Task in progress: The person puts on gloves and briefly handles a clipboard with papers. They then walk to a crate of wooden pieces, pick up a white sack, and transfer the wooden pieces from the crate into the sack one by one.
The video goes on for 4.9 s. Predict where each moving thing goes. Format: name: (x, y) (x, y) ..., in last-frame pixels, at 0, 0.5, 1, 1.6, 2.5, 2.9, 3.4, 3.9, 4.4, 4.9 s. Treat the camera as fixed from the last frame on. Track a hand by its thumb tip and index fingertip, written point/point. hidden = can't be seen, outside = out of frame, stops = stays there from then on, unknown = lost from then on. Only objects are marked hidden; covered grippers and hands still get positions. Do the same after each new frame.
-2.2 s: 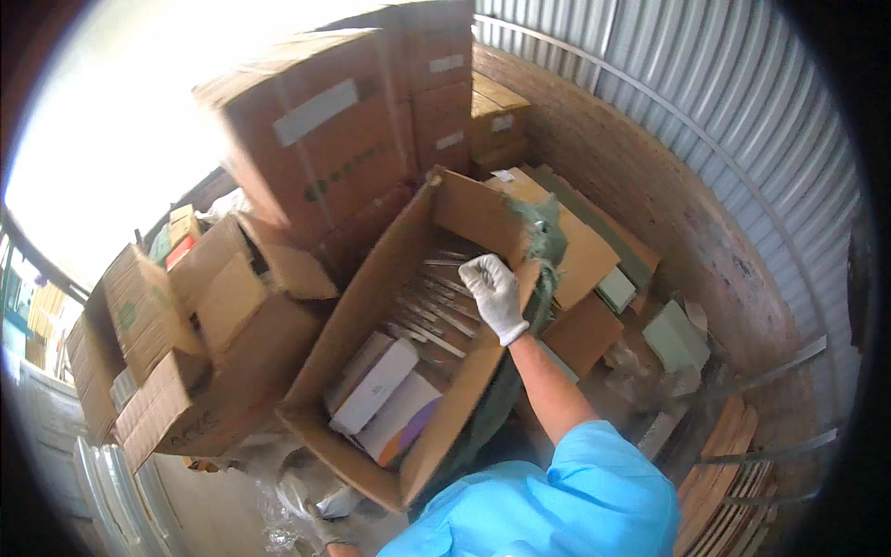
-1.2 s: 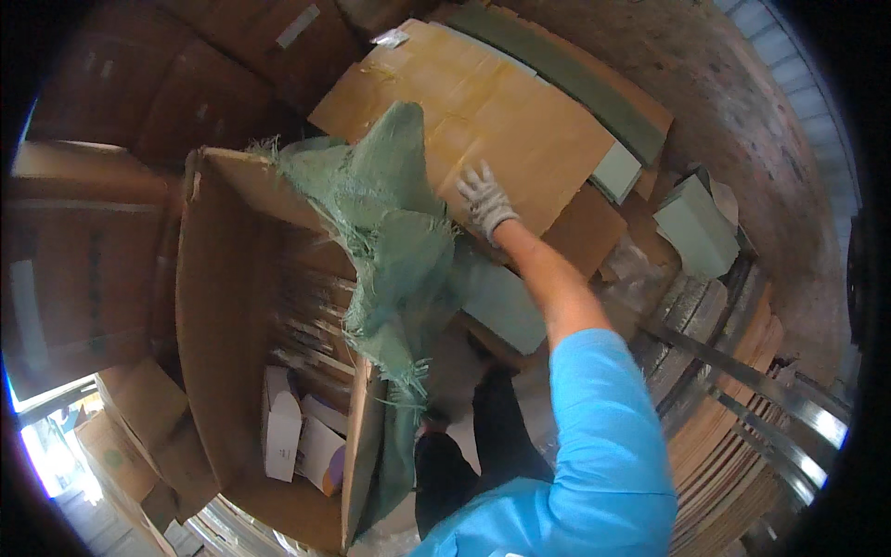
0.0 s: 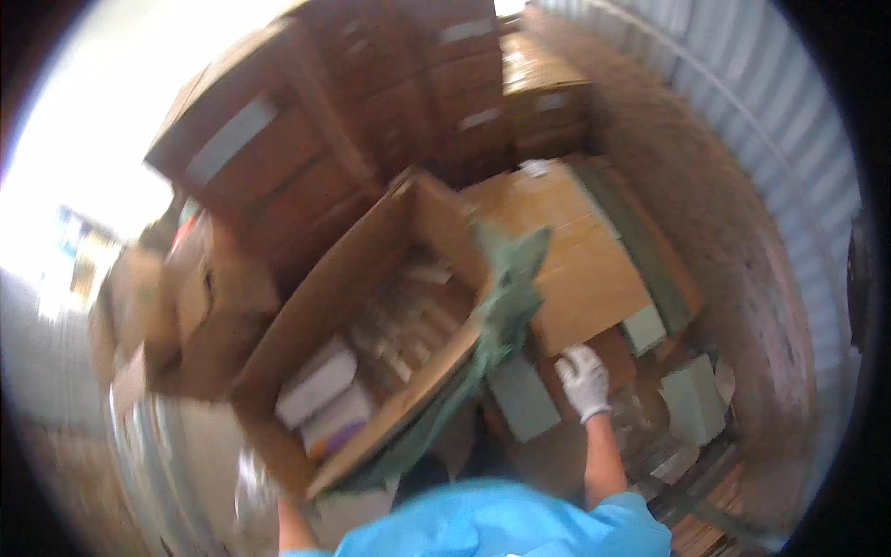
white woven sack: (256, 487) (267, 471) (315, 499) (324, 520) (306, 505) (303, 507) (321, 521) (310, 516) (284, 524) (230, 524)
white box with purple and orange print: (315, 383) (315, 383) (315, 383) (345, 377) (343, 381) (208, 313) (220, 282) (221, 299) (349, 381) (327, 373)
left hand: (277, 448)/(288, 445) (279, 491)/(279, 491) (301, 520)/(306, 518) (309, 542)/(320, 535) (306, 521)/(308, 518) (305, 525)/(305, 521) (317, 538)/(322, 538) (307, 532)/(309, 533) outside/(280, 555) (232, 556)/(233, 546)
right hand: (559, 363)/(567, 353) (467, 369)/(471, 357) (330, 399)/(340, 382) (356, 341)/(372, 347) (382, 358)/(385, 338) (190, 252)/(198, 237) (189, 228)/(194, 231) (205, 242)/(208, 247) (357, 317)/(363, 310) (359, 367)/(361, 347)

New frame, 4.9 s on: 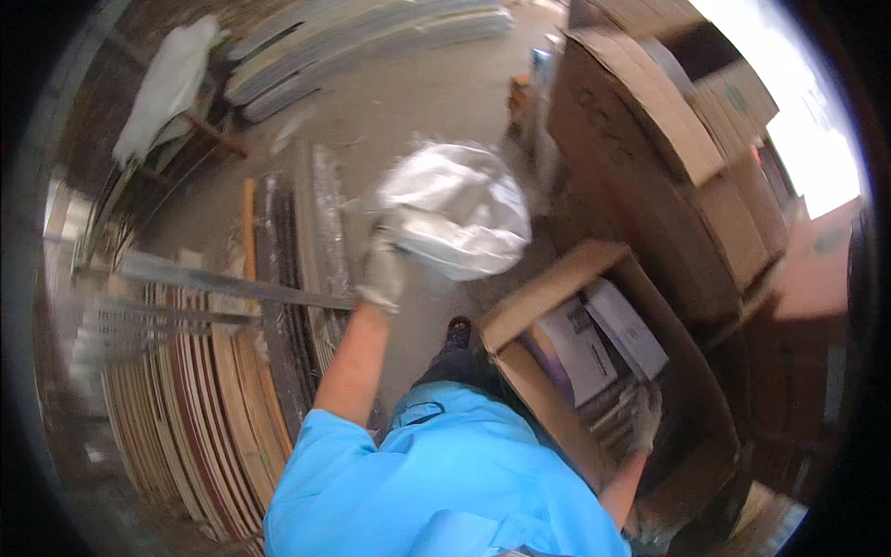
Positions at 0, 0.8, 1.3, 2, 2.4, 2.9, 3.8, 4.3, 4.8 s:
white woven sack: (454, 212) (393, 229) (384, 104) (436, 39) (474, 5) outside outside outside outside
left hand: (394, 214)/(403, 203) (359, 225)/(364, 215) (382, 96)/(372, 80) (396, 8)/(406, 22) outside outside outside outside outside
right hand: (641, 389)/(651, 381) (449, 166)/(444, 159) (391, 72)/(393, 65) (459, 49)/(465, 51) (482, 13)/(491, 17) outside/(559, 1) outside outside outside

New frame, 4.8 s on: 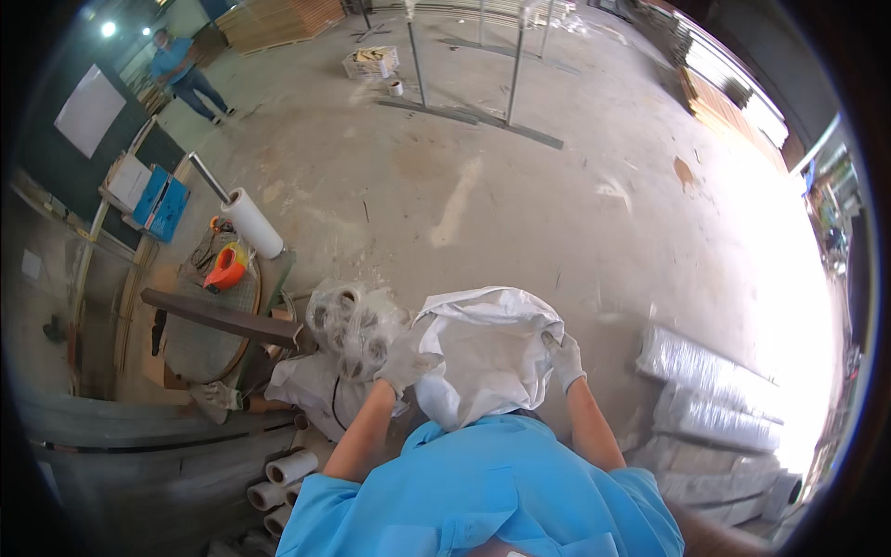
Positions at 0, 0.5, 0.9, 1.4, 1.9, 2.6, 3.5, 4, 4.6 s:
white woven sack: (484, 354) (443, 211) (417, 138) (339, 94) (323, 78) (307, 61) (323, 57) (339, 68) (340, 66)
square wooden board: hidden hidden hidden hidden hidden hidden (366, 31) (383, 57) (378, 52)
left hand: (441, 361)/(431, 314) (394, 222)/(387, 198) (373, 140)/(377, 125) (318, 118)/(308, 113) (298, 94)/(293, 87) (287, 73)/(284, 71) (310, 55)/(315, 55) (326, 69)/(328, 65) (332, 67)/(333, 62)
right hand: (543, 335)/(545, 332) (497, 187)/(500, 186) (468, 123)/(468, 129) (355, 66)/(357, 71) (346, 59)/(348, 60) (323, 44)/(324, 47) (352, 41)/(360, 45) (387, 55)/(400, 58) (381, 51)/(389, 52)

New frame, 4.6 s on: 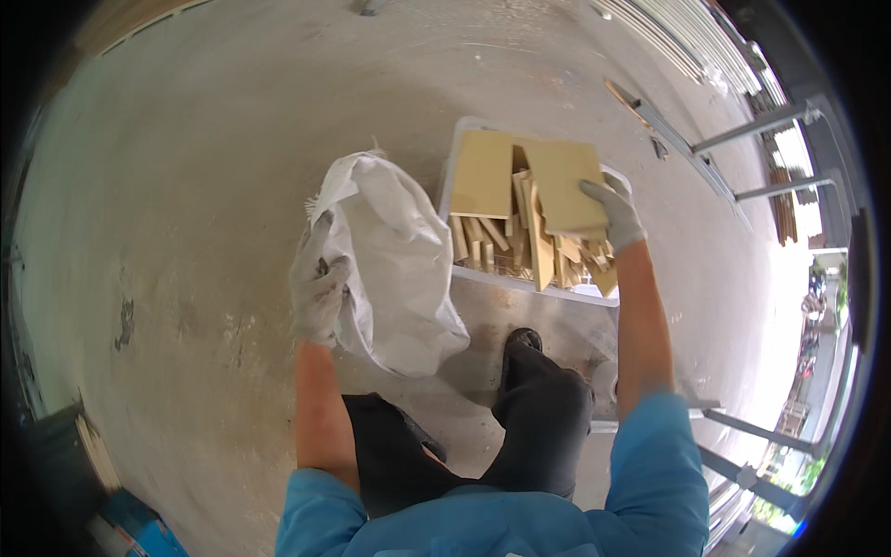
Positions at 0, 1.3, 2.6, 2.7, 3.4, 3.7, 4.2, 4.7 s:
white woven sack: (387, 265) (372, 275) (377, 282) (377, 283) (375, 297) (364, 291) (377, 280) (369, 286)
square wooden board: (568, 185) (364, 265) (364, 265) (364, 265) hidden hidden hidden hidden
rectangular wooden board: (482, 174) (393, 219) (376, 258) (376, 258) hidden hidden hidden hidden
small bunch of wooden boards: hidden (566, 202) (576, 212) (576, 210) (375, 277) (353, 279) stops
stack of wide wooden boards: hidden (613, 223) (613, 223) (613, 223) (613, 223) (613, 223) (599, 219) (631, 232)
left hand: (339, 265)/(328, 215) (342, 284)/(325, 230) (341, 287)/(323, 239) (341, 287)/(324, 241) (348, 300)/(332, 244) (325, 303)/(311, 243) (338, 302)/(328, 245) (333, 299)/(319, 243)
right hand: (583, 183)/(590, 174) (391, 224)/(417, 190) (573, 225)/(585, 185) (575, 223)/(586, 184) (362, 276)/(363, 247) (467, 236)/(488, 193) (600, 236)/(616, 203) (651, 245)/(663, 204)

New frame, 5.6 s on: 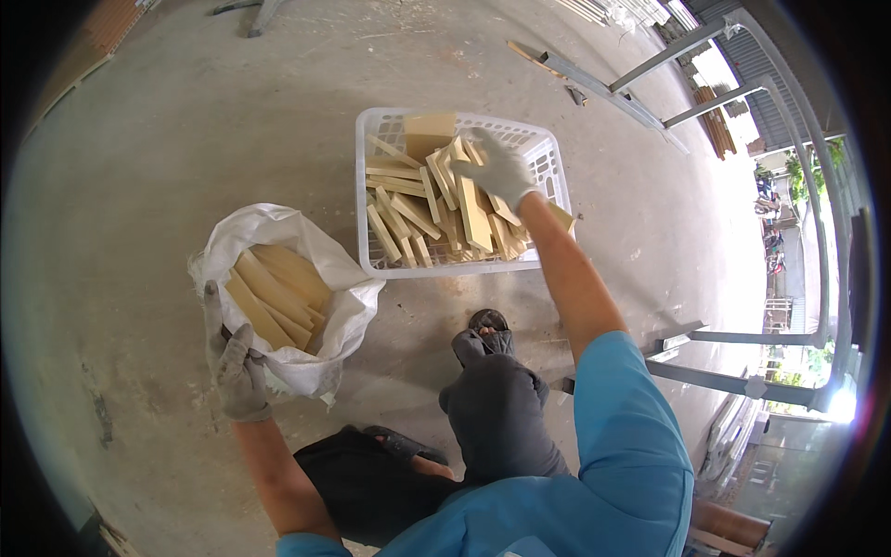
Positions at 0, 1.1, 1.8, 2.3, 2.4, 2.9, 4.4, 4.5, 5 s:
white woven sack: (287, 299) (284, 300) (292, 290) (280, 294) (280, 298) (257, 312) (284, 329) (286, 321) (292, 315)
flat wooden board: (466, 174) (355, 220) (280, 315) stops
stack of wooden boards: (507, 185) (507, 185) (500, 172) (540, 170) (545, 162) (243, 274) hidden hidden hidden
left hand: (245, 332)/(219, 287) (247, 322)/(228, 287) (253, 323)/(222, 276) (248, 326)/(214, 283) (248, 326)/(213, 283) (235, 355)/(205, 301) (240, 379)/(222, 362) (243, 397)/(224, 370) (265, 390)/(253, 378)
right hand: (445, 177)/(466, 139) (363, 241)/(363, 218) (495, 185)/(511, 162) (548, 174)/(545, 160) (561, 176)/(546, 160) (245, 308)/(245, 294) (296, 269)/(294, 238) (301, 226)/(304, 210) (334, 221)/(318, 200)

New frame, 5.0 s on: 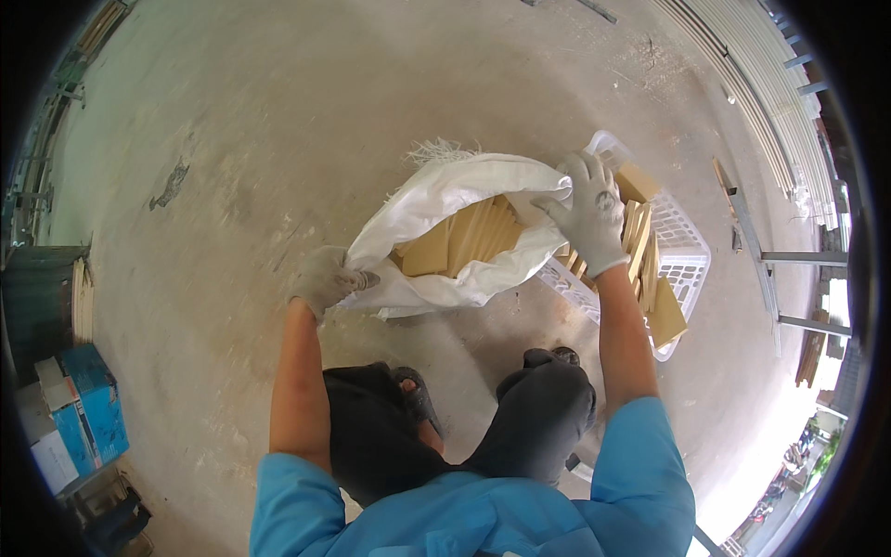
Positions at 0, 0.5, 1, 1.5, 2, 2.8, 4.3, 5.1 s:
flat wooden board: (426, 251) (407, 251) (402, 249) hidden hidden hidden hidden hidden
short wooden pieces: hidden hidden hidden (652, 271) (652, 271) (659, 242) (435, 252) (435, 252)
bunch of long wooden boards: (639, 244) (639, 244) (639, 244) (639, 244) (639, 244) (639, 244) (667, 243) (449, 282)
left hand: (380, 271)/(372, 255) (370, 240)/(381, 221) (354, 238)/(363, 219) (401, 274)/(398, 255) (374, 243)/(391, 232) (384, 233)/(393, 213) (386, 240)/(400, 201) (390, 264)/(398, 213)
right hand: (544, 194)/(542, 170) (404, 255)/(400, 244) (401, 241)/(397, 227) (413, 295)/(400, 277) (468, 276)/(469, 261) (666, 257)/(684, 227) (707, 251)/(706, 253) (471, 276)/(462, 251)

